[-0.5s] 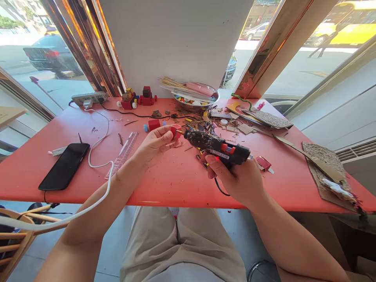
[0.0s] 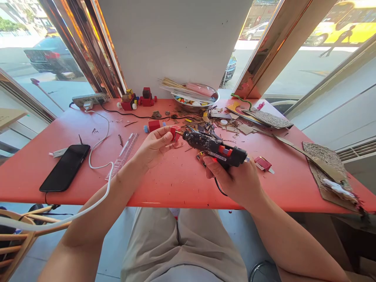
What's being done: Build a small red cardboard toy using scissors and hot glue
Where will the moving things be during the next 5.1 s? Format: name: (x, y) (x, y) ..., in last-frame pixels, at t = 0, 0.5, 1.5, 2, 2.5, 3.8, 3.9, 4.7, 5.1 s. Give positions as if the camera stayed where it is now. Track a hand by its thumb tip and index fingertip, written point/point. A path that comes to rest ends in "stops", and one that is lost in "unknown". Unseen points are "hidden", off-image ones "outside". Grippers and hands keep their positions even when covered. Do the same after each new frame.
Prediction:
black hot glue gun: (216, 149) (216, 149) (214, 151) (214, 154) (213, 156) (213, 156) (212, 157) (215, 155) (213, 152)
right hand: (201, 154)/(211, 174) (201, 155)/(202, 165) (198, 156)/(206, 170) (199, 159)/(208, 175) (200, 161)/(208, 175) (201, 162)/(209, 175) (201, 163)/(207, 175) (201, 160)/(208, 174) (201, 159)/(208, 174)

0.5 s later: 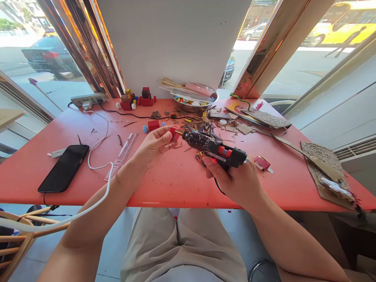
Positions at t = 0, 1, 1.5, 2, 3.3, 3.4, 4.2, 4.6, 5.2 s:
black hot glue gun: (215, 149) (214, 151) (213, 154) (212, 156) (212, 156) (211, 157) (214, 155) (213, 152) (207, 169)
left hand: (173, 132)/(174, 135) (172, 131)/(173, 130) (173, 131)/(172, 131) (173, 132)/(173, 133) (176, 131)/(172, 132) (176, 131)/(172, 133) (176, 131)/(172, 133) (175, 131)/(174, 133) (170, 121)/(168, 128)
right hand: (200, 155)/(201, 165) (198, 156)/(206, 170) (199, 159)/(208, 175) (199, 161)/(207, 175) (200, 162)/(208, 175) (200, 163)/(206, 175) (201, 160)/(207, 174) (200, 159)/(207, 174) (198, 174)/(205, 186)

